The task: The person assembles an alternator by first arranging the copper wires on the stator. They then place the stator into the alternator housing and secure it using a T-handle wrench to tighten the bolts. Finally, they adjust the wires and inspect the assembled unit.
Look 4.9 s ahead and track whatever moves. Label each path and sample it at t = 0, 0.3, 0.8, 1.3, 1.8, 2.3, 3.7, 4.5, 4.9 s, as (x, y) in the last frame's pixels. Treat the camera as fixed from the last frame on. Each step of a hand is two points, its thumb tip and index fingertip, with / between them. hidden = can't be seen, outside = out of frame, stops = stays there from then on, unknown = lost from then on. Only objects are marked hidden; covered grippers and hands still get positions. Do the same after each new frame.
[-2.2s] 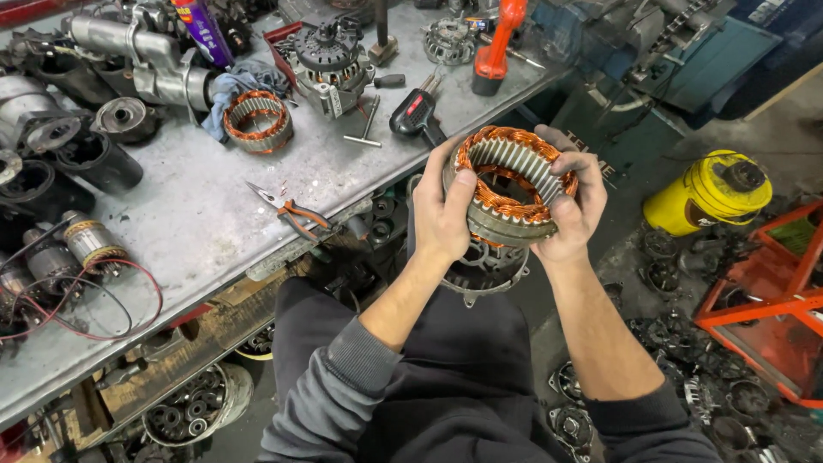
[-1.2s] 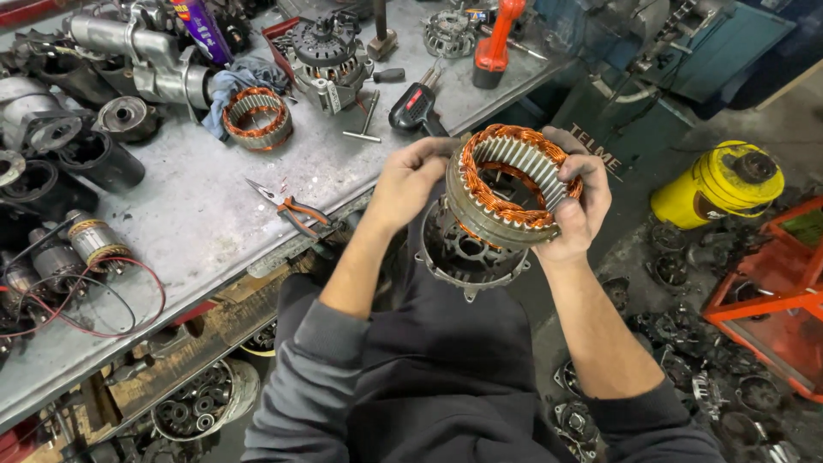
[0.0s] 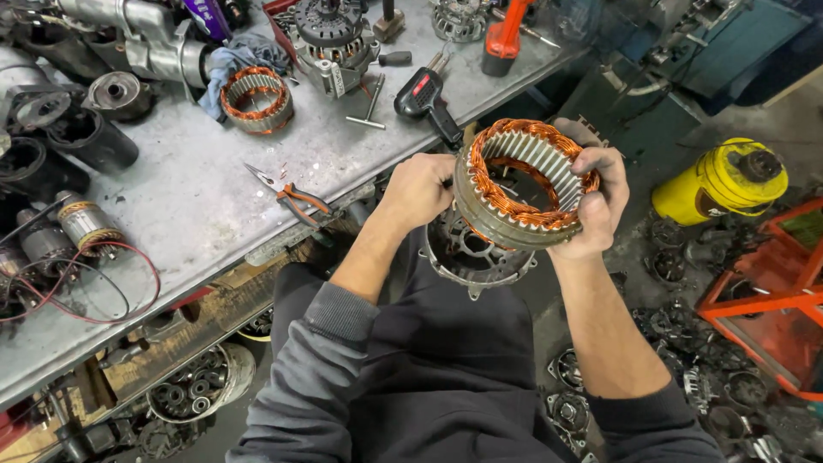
copper-wound stator ring: (525, 184) (520, 182) (510, 187) (510, 186) (515, 181) (517, 173) (517, 179) (508, 181) (496, 208)
gray slotted alternator housing: (477, 248) (477, 248) (477, 248) (477, 248) (477, 248) (477, 248) (477, 248) (476, 241) (476, 228)
left hand: (454, 186)/(468, 174) (457, 188)/(468, 171) (447, 210)/(444, 194) (448, 209)/(444, 192) (446, 240)/(444, 226) (442, 224)/(439, 214) (446, 201)/(442, 191) (439, 202)/(437, 189) (443, 195)/(450, 176)
right hand: (596, 198)/(576, 165) (591, 190)/(570, 166) (574, 197)/(562, 169) (570, 196)/(559, 169) (585, 186)/(568, 163) (591, 181)/(567, 160) (583, 190)/(564, 158) (547, 196)/(552, 158) (545, 232)/(540, 198)

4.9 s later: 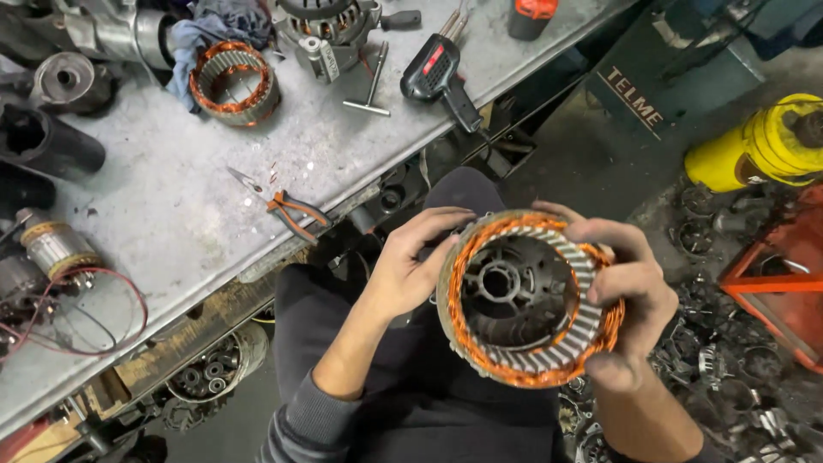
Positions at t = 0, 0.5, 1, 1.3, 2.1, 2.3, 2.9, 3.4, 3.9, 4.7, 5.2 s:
copper-wound stator ring: (531, 297) (540, 275) (530, 268) (527, 263) (546, 259) (572, 259) (569, 197) (556, 249) (542, 270) (487, 310) (475, 326)
gray slotted alternator housing: (499, 283) (501, 273) (496, 273) (495, 272) (501, 275) (484, 277) (480, 198) (466, 248) (446, 260) (430, 279) (424, 286)
left hand: (459, 240)/(468, 216) (477, 230)/(491, 216) (473, 224)/(491, 204) (476, 225)/(494, 202) (468, 347)/(465, 210) (482, 331)/(470, 208) (472, 269)/(462, 135) (452, 326)/(439, 185) (431, 338)/(430, 199) (395, 355)/(414, 222) (388, 362)/(414, 235)
right hand: (600, 354)/(590, 286) (621, 322)/(606, 262) (601, 315)/(588, 258) (600, 302)/(591, 253) (586, 329)/(606, 235) (614, 284)/(639, 235) (607, 207)/(579, 153) (594, 277)/(556, 218) (574, 289)/(545, 206) (506, 303)/(504, 245) (467, 308)/(471, 297)

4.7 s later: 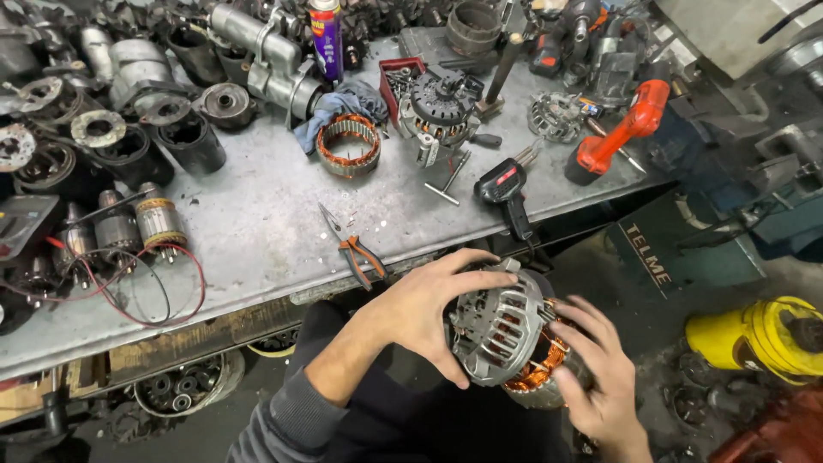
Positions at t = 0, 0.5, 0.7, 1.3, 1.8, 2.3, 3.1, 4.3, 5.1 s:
copper-wound stator ring: (545, 365) (529, 378) (526, 383) (524, 388) (533, 382) (532, 380) (559, 396) (572, 395) (568, 405)
gray slotted alternator housing: (498, 328) (490, 332) (490, 331) (488, 333) (491, 333) (490, 335) (511, 344) (515, 353) (517, 359)
left hand: (461, 383)/(508, 276) (453, 388)/(509, 285) (453, 388)/(508, 285) (449, 388)/(508, 291) (451, 389)/(510, 292) (453, 393)/(515, 293) (480, 416)/(499, 271) (462, 408)/(523, 296) (459, 412)/(523, 300)
right hand: (565, 362)/(567, 315) (524, 361)/(529, 352) (525, 355)/(529, 345) (523, 366)/(522, 350) (535, 356)/(525, 335) (527, 352)/(521, 333) (569, 369)/(566, 327) (573, 331)/(599, 322) (624, 442)/(579, 345)

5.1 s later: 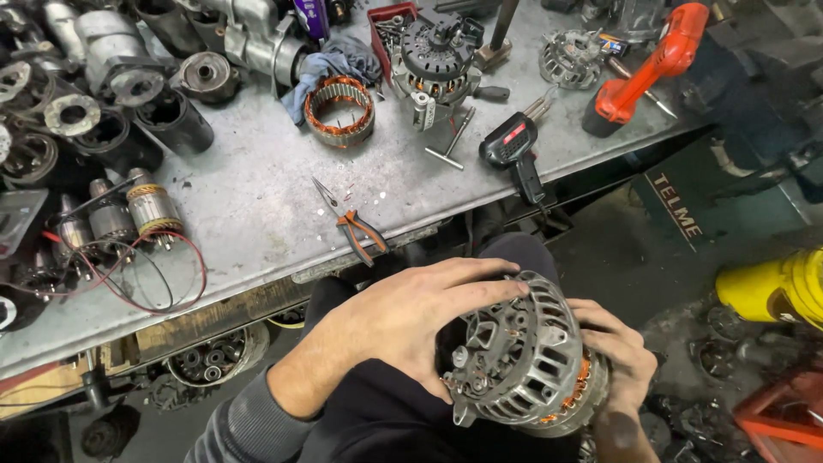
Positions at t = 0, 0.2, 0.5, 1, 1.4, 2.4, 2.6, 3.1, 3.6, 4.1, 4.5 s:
copper-wound stator ring: (576, 392) (587, 393) (577, 392) (574, 390) (570, 391) (575, 386) (573, 385) (574, 368) (561, 377) (578, 375) (595, 382)
gray slotted alternator housing: (517, 350) (511, 352) (503, 344) (496, 344) (497, 342) (499, 335) (500, 336) (502, 319) (491, 326) (510, 348) (517, 354)
left hand: (455, 405)/(523, 287) (451, 402)/(515, 284) (452, 393)/(506, 280) (446, 389)/(498, 287) (445, 388)/(498, 277) (448, 381)/(495, 275) (443, 376)/(503, 270) (443, 370)/(504, 244) (452, 384)/(504, 265) (471, 400)/(529, 287) (476, 410)/(532, 294)
right hand: (637, 433)/(590, 329) (679, 447)/(589, 323) (656, 425)/(584, 316) (600, 424)/(568, 325) (611, 412)/(565, 326) (622, 362)/(581, 313) (626, 364)/(576, 321) (676, 321)/(610, 306) (581, 375)/(623, 302) (553, 432)/(620, 315) (572, 443)/(637, 321)

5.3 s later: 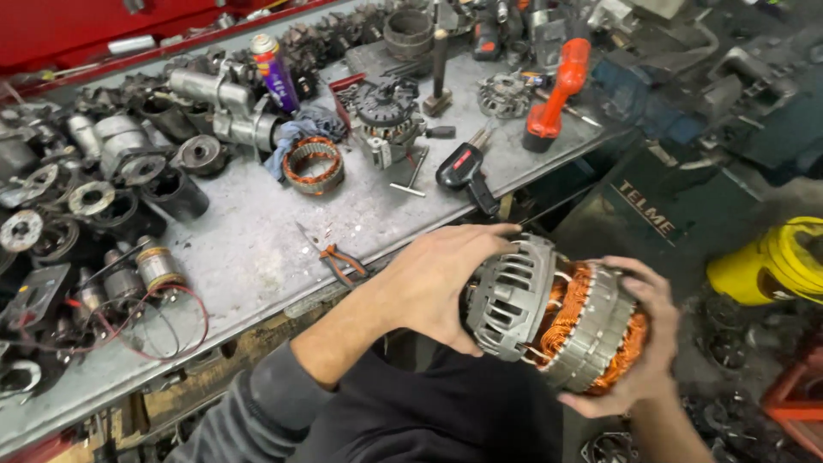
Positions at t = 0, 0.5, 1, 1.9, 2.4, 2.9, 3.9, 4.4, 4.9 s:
copper-wound stator ring: (590, 328) (561, 354) (543, 353) (544, 357) (546, 369) (554, 369) (564, 374) (572, 377) (574, 381)
gray slotted alternator housing: (511, 297) (498, 327) (484, 330) (484, 333) (488, 332) (490, 333) (495, 337) (501, 336) (498, 346)
left hand: (477, 352)/(512, 249) (485, 379)/(523, 277) (473, 378)/(507, 277) (478, 377)/(508, 280) (477, 375)/(511, 280) (480, 373)/(512, 278) (480, 375)/(514, 281) (488, 382)/(518, 278) (479, 391)/(513, 289)
right hand: (566, 386)/(635, 275) (564, 405)/(566, 329) (545, 414)/(551, 324) (549, 376)/(522, 290) (521, 322)/(522, 305) (523, 309)/(524, 315) (530, 307)/(535, 310) (541, 307)/(549, 309) (539, 320)/(543, 315)

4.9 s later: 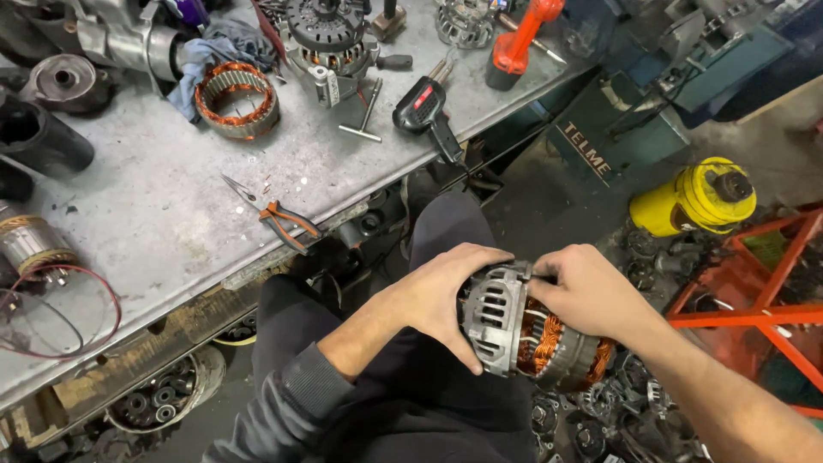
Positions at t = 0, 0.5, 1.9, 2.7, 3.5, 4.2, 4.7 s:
copper-wound stator ring: (567, 347) (587, 356) (568, 357) (561, 357) (559, 354) (575, 341) (536, 340)
gray slotted alternator housing: (495, 319) (516, 319) (511, 322) (506, 321) (505, 317) (512, 314) (487, 313)
left hand: (475, 367)/(511, 257) (476, 287)/(491, 262) (486, 294)/(482, 276) (483, 292)/(480, 281) (462, 304)/(476, 278) (487, 362)/(475, 278) (463, 357)/(455, 281)
right hand: (532, 286)/(534, 280) (547, 294)/(550, 285) (553, 326)/(533, 311) (547, 324)/(539, 308) (552, 307)/(550, 291) (551, 293)/(548, 281) (515, 289)/(520, 275)

